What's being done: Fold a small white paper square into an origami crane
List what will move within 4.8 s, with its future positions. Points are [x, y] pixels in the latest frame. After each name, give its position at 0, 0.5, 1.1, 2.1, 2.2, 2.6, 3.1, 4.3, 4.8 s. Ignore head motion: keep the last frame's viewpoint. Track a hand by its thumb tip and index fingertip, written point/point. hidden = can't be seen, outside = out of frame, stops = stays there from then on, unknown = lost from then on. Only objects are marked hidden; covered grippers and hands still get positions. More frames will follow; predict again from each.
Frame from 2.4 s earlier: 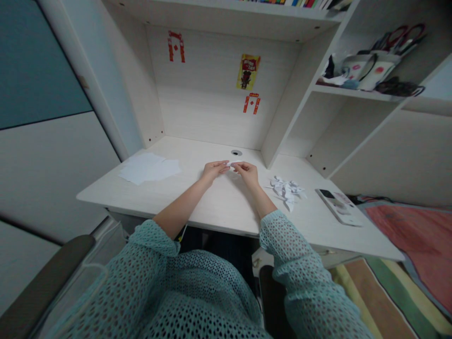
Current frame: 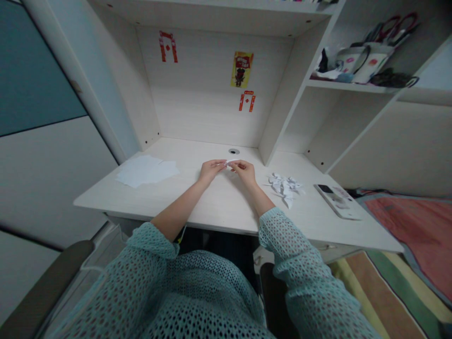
right hand: [230, 163]/[230, 164] [231, 164]/[232, 162] [232, 163]/[232, 163] [232, 165]/[234, 163] [232, 165]/[234, 163] [234, 163]/[238, 163] [233, 163]/[241, 165] [235, 161]/[235, 165] [232, 163]/[233, 166]

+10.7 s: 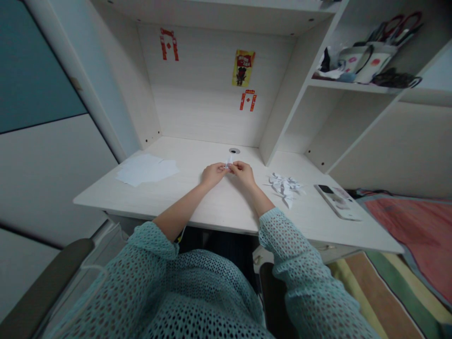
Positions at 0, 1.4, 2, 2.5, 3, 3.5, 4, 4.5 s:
left hand: [230, 170]/[228, 168] [229, 169]/[228, 166] [229, 164]/[224, 166] [225, 162]/[221, 166] [229, 167]/[227, 164] stops

